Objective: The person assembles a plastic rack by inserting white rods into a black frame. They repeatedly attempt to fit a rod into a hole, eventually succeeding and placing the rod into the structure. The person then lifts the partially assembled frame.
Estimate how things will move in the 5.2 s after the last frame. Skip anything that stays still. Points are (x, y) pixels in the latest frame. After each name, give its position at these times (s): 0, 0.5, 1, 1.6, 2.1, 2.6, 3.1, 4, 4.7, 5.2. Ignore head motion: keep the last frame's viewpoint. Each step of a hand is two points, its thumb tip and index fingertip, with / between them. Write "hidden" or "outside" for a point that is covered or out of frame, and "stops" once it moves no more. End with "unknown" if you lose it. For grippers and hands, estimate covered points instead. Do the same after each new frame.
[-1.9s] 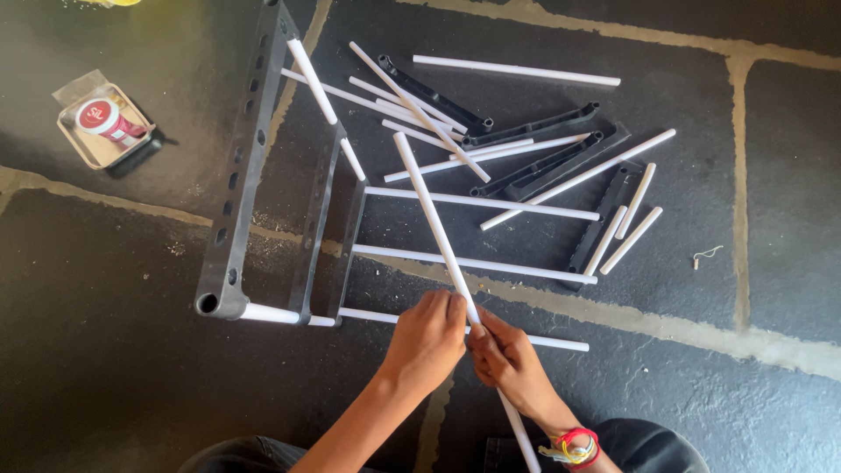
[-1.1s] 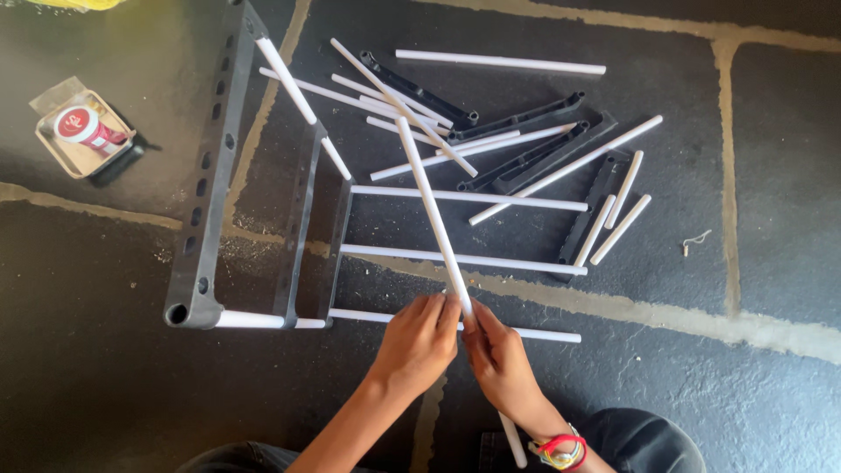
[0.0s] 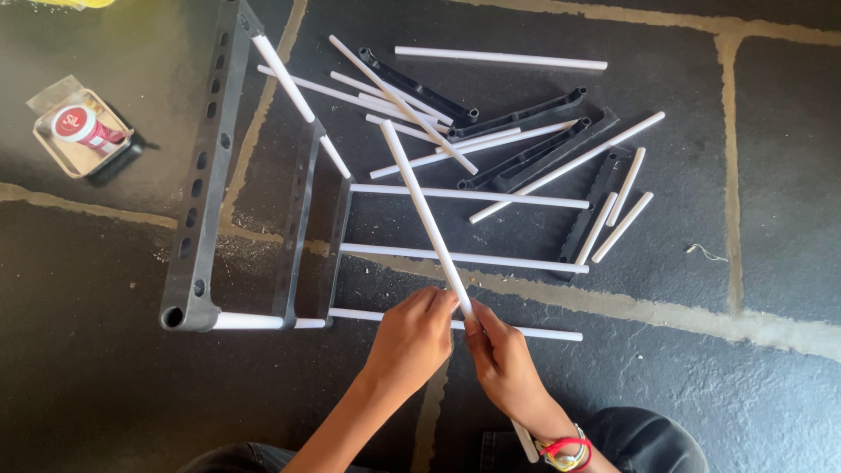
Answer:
long white rod: (461, 296) (454, 306) (461, 299) (457, 292) (460, 295) (457, 294) (457, 293) (459, 284) (458, 292) (449, 309)
left hand: (450, 311)/(453, 298) (414, 280)/(406, 285) (441, 306)/(443, 308) (466, 318)/(460, 315) (454, 310)/(460, 309) (456, 307)/(460, 306) (448, 313)/(452, 302) (448, 311)/(451, 298) (448, 311)/(444, 305) (441, 321)/(447, 298)
right hand: (469, 331)/(464, 299) (463, 337)/(449, 330) (484, 321)/(450, 327) (470, 329)/(458, 323) (468, 329)/(465, 302) (469, 335)/(461, 301) (469, 329)/(466, 293) (476, 328)/(458, 302) (476, 335)/(454, 307) (477, 358)/(452, 327)

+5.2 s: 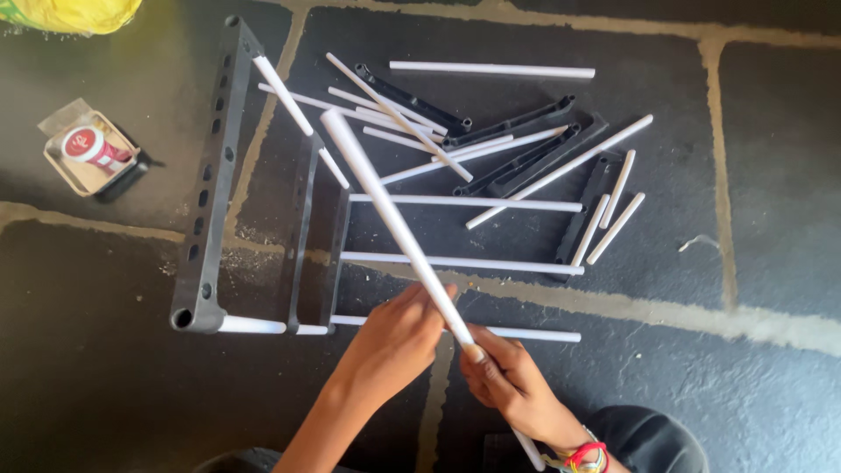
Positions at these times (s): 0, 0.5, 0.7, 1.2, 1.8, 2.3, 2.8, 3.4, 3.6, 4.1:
long white rod: (445, 309) (433, 316) (437, 319) (435, 330) (436, 334) (436, 336) (439, 340) (440, 354) (445, 359) (479, 361)
left hand: (438, 320)/(443, 298) (443, 334)/(444, 308) (436, 334)/(449, 314) (435, 344)/(434, 330) (434, 348)/(423, 332) (433, 350)/(421, 334) (429, 348)/(427, 338) (426, 358)/(429, 354) (428, 363)/(436, 360) (459, 362)/(467, 361)
right hand: (474, 355)/(449, 326) (467, 361)/(447, 324) (468, 355)/(456, 322) (462, 357)/(444, 332) (462, 357)/(443, 334) (460, 359)/(441, 336) (463, 367)/(440, 336) (469, 373)/(442, 352) (481, 376)/(448, 352) (507, 376)/(470, 352)

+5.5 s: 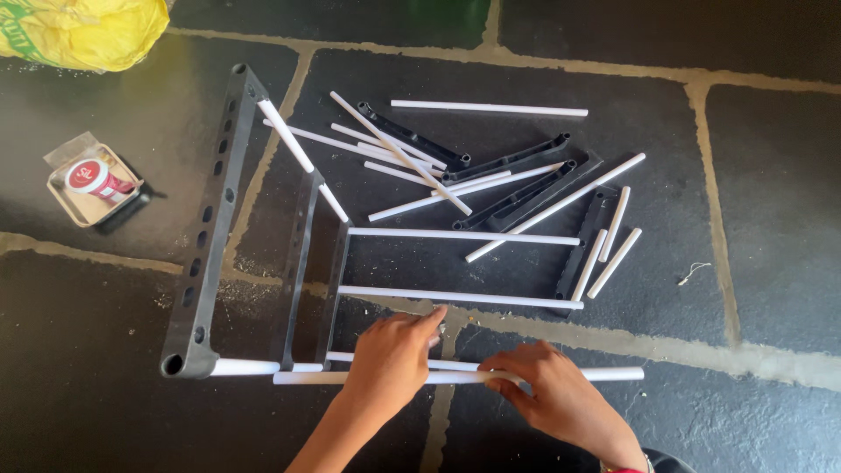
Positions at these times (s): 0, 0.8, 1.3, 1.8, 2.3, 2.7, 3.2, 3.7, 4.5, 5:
long white rod: (460, 377) (512, 301) (503, 297) (503, 307) (507, 309) (506, 310) (508, 310) stops
left hand: (433, 337)/(445, 317) (495, 319)/(495, 306) (495, 314)/(486, 310) (497, 336)/(496, 310) (497, 341)/(493, 310) (502, 350)/(488, 310) (502, 348)/(493, 311) (501, 338)/(496, 313) (504, 354)/(491, 313) (505, 357)/(491, 312)
right hand: (494, 392)/(477, 368) (487, 338)/(483, 296) (505, 308)/(497, 285) (513, 310)/(513, 283) (520, 310)/(519, 296) (522, 317)/(515, 305) (520, 313)/(510, 307) (515, 318)/(508, 307) stops

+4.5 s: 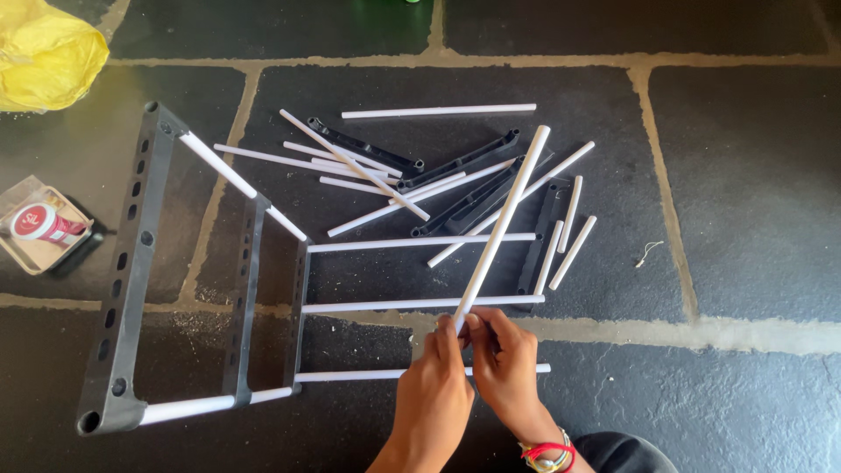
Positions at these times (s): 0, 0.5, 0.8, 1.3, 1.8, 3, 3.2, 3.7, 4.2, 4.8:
long white rod: (463, 313) (466, 311) (467, 316) (467, 317) (466, 317) (479, 300) (480, 303) (443, 357) (446, 411) (487, 362)
left hand: (462, 361)/(445, 320) (463, 363)/(446, 319) (457, 355)/(441, 315) (457, 351)/(441, 313) (468, 338)/(476, 333) (465, 338)/(488, 333) (467, 343)/(489, 334) (447, 368)/(445, 363) (413, 365)/(418, 358) (414, 385)/(405, 391)
right hand: (469, 317)/(465, 315) (470, 323)/(464, 317) (472, 323)/(463, 323) (478, 322)/(472, 329) (482, 318)/(471, 318) (577, 288)/(576, 279) (664, 282)/(653, 293) (709, 304)/(699, 291) (458, 409)/(455, 400) (465, 356)/(466, 343)

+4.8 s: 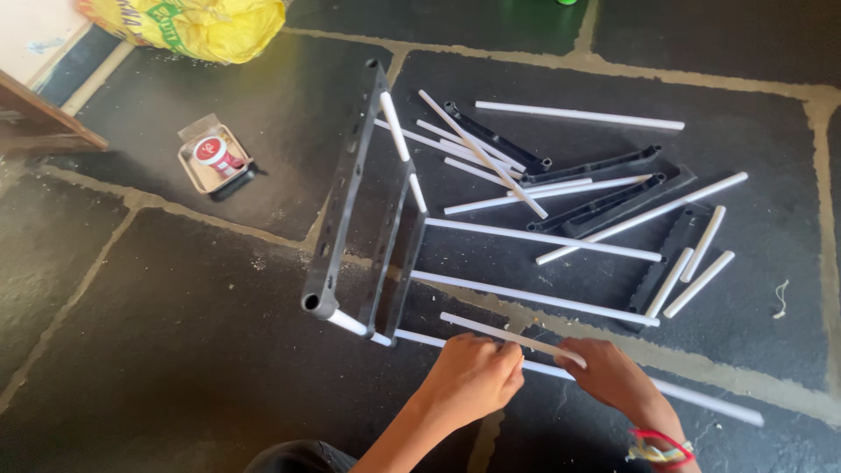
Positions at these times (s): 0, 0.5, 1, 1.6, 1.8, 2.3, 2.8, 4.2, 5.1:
long white rod: (594, 367) (564, 357) (549, 377) stops
black and white rack frame: (388, 247) (388, 247) (406, 258) (410, 259) (412, 265) (408, 278) (409, 294) (418, 284) (434, 307)
left hand: (515, 370)/(505, 373) (309, 240)/(297, 232) (397, 256)/(396, 242) (400, 256)/(400, 241) (402, 260)/(401, 249) (408, 266)/(391, 293) (404, 213)/(393, 204) (418, 189)/(407, 195) (380, 214)/(382, 207)
right hand: (558, 358)/(560, 346) (532, 345)/(531, 323) (525, 350)/(521, 329) (492, 370)/(490, 351) (473, 388)/(471, 368) (456, 390)/(454, 371) (418, 226)/(436, 213) (420, 230)/(421, 204) (566, 333)/(532, 310)

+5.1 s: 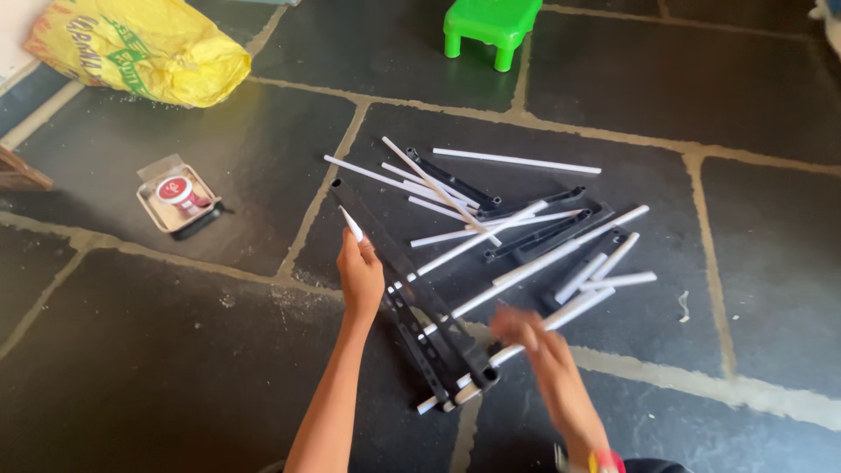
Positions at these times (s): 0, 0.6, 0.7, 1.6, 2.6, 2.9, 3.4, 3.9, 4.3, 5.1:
black and white rack frame: (414, 319) (458, 337) (456, 342) (440, 320) (451, 318) (470, 299) (468, 314) (491, 316) (501, 328) (513, 337)
left hand: (364, 239)/(366, 234) (521, 433)/(524, 408) (546, 422)/(539, 411) (531, 385)/(524, 379) (476, 336)/(496, 352) (465, 330)/(494, 362) (452, 341)/(483, 377) (460, 298)/(430, 280) (481, 228)/(472, 214) (489, 242)/(487, 249)
right hand: (527, 330)/(498, 316) (541, 361)/(548, 402) (533, 365)/(543, 406) (507, 370)/(507, 389) (508, 349)/(510, 381) (493, 366)/(504, 387) (601, 366)/(555, 380) (652, 297)/(645, 272) (452, 232)/(459, 215) (479, 181)/(486, 208)

